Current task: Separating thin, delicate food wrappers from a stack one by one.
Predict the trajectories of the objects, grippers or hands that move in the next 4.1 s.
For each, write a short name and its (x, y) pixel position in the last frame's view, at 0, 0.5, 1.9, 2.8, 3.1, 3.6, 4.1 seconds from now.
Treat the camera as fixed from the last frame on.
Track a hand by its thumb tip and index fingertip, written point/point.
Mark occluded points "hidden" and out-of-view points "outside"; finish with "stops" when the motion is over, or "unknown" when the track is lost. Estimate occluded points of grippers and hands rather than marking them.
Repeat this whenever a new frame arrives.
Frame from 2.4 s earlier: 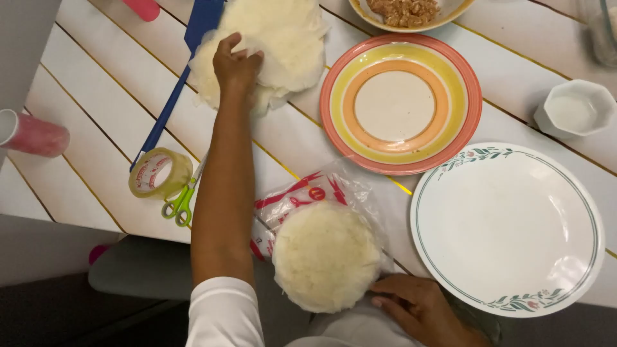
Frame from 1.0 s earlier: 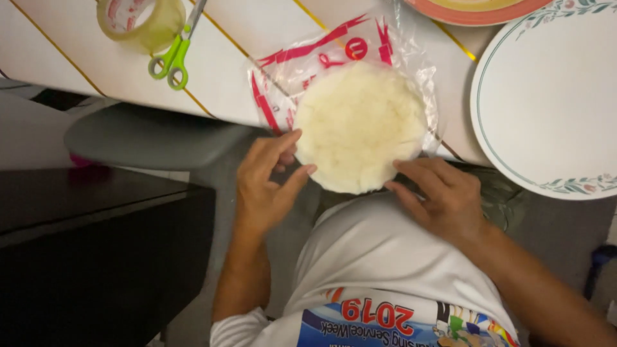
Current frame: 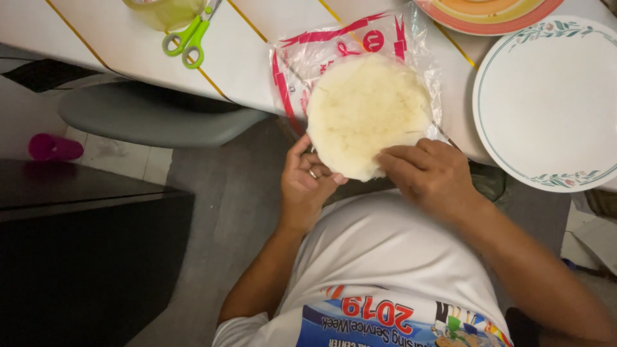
left hand: (342, 175)/(308, 134) (340, 178)/(301, 133) (347, 173)/(314, 132) (324, 155)/(306, 128) (351, 175)/(326, 149) (377, 164)/(376, 163) (374, 161)/(369, 163)
right hand: (386, 161)/(382, 161) (392, 153)/(384, 154) (388, 154)/(381, 156) (411, 138)/(419, 125) (413, 137)/(410, 138) (409, 146)/(417, 138) (410, 147)/(430, 133)

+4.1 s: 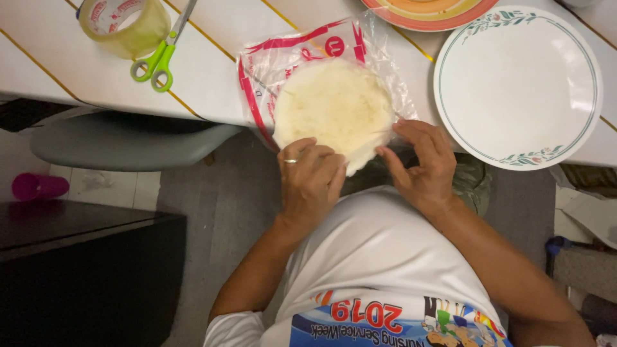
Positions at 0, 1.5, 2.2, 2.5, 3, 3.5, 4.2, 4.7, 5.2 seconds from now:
thin round pastry wrapper: (334, 114) (336, 104) (335, 101) (334, 101) (333, 100) (337, 100) (339, 101) (340, 101) (334, 102)
left hand: (345, 162)/(341, 164) (355, 140)/(348, 141) (360, 138)/(349, 140) (354, 139)/(346, 139) (347, 136)/(343, 137) (359, 141)/(357, 123) (355, 135)/(349, 139) (356, 139)/(354, 138) (355, 135)/(354, 134)
right hand: (378, 144)/(393, 128) (367, 160)/(368, 144) (371, 156)/(368, 139) (367, 160)/(367, 140) (367, 149)/(364, 131) (368, 149)/(365, 136) (376, 149)/(369, 139) (383, 134)/(408, 119) (376, 129)/(400, 110)

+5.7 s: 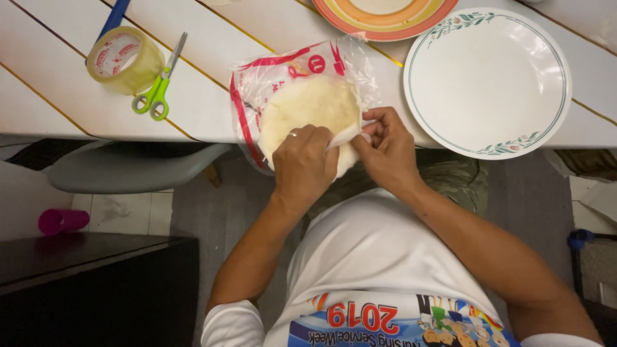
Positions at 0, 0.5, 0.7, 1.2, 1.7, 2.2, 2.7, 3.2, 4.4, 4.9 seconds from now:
thin round pastry wrapper: (310, 114) (312, 114) (311, 114) (310, 110) (311, 109) (310, 111) (317, 107) (312, 115) (291, 117) (293, 114)
left hand: (330, 140)/(327, 144) (330, 144)/(328, 146) (343, 145)/(333, 137) (334, 134)/(328, 137) (333, 137)/(327, 137) (338, 141)/(330, 135) (330, 142)/(325, 140) (322, 157)/(314, 141) (289, 162)/(246, 150) (290, 162)/(246, 149)
right hand: (355, 136)/(366, 118) (360, 132)/(355, 124) (362, 128)/(354, 123) (362, 124)/(355, 130) (354, 124)/(352, 132) (357, 126)/(351, 137) (368, 128)/(363, 135) (339, 154)/(332, 133) (293, 150)/(293, 149) (301, 143)/(300, 146)

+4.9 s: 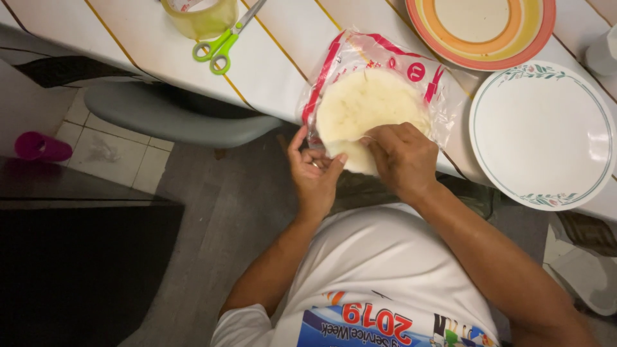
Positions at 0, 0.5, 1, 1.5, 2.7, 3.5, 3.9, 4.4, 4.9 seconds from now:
left hand: (341, 155)/(299, 129) (331, 149)/(293, 125) (331, 147)/(299, 125) (325, 140)/(299, 121) (323, 141)/(306, 127) (328, 136)/(304, 123) (328, 138)/(302, 124) (337, 146)/(292, 128) (359, 156)/(352, 138)
right hand: (369, 139)/(368, 141) (357, 150)/(354, 137) (357, 139)/(353, 136) (349, 148)/(346, 135) (357, 135)/(353, 130) (366, 128)/(371, 129) (378, 120)/(380, 126) (363, 145)/(360, 134) (377, 139)/(371, 134)

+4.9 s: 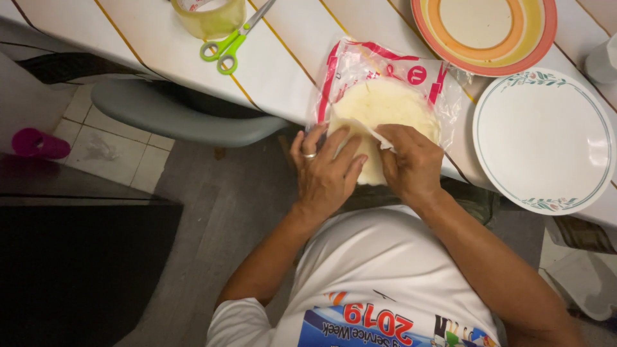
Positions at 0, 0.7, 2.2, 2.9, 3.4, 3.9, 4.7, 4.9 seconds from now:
thin round pastry wrapper: (386, 112) (384, 107) (392, 107) (396, 106) (393, 109) (394, 108) stops
left hand: (366, 158)/(360, 139) (365, 157)/(360, 135) (375, 158)/(365, 127) (375, 158)/(367, 127) (374, 159)/(363, 128) (376, 159)/(360, 114) (381, 153)/(360, 108) (382, 154)/(362, 105)
right hand: (384, 141)/(379, 136) (391, 129)/(396, 122) (398, 133)/(398, 127) (413, 121)/(415, 119) (405, 108)/(413, 106) (407, 106)/(413, 106) (410, 109)/(415, 111) (404, 111)/(415, 103)

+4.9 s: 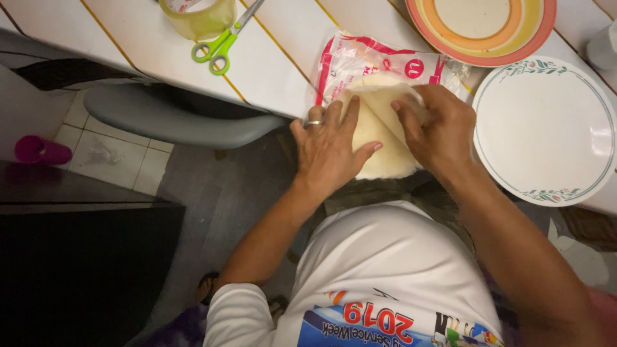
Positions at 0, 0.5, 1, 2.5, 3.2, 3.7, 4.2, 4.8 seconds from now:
thin round pastry wrapper: (393, 102) (386, 91) (374, 90) (404, 103) (431, 96) (429, 90) (442, 84) (455, 83)
left hand: (378, 148)/(356, 99) (376, 155)/(368, 114) (375, 148)/(361, 109) (375, 149)/(357, 102) (377, 145)/(359, 100) (381, 141)/(367, 96) (387, 138)/(371, 100) (388, 136)/(372, 101)
right hand: (398, 104)/(410, 95) (382, 97)/(384, 89) (375, 102)/(378, 104) (423, 76)/(434, 77) (463, 75)/(471, 80) (454, 68)/(462, 75) (476, 65)/(485, 72) (494, 71)/(501, 83)

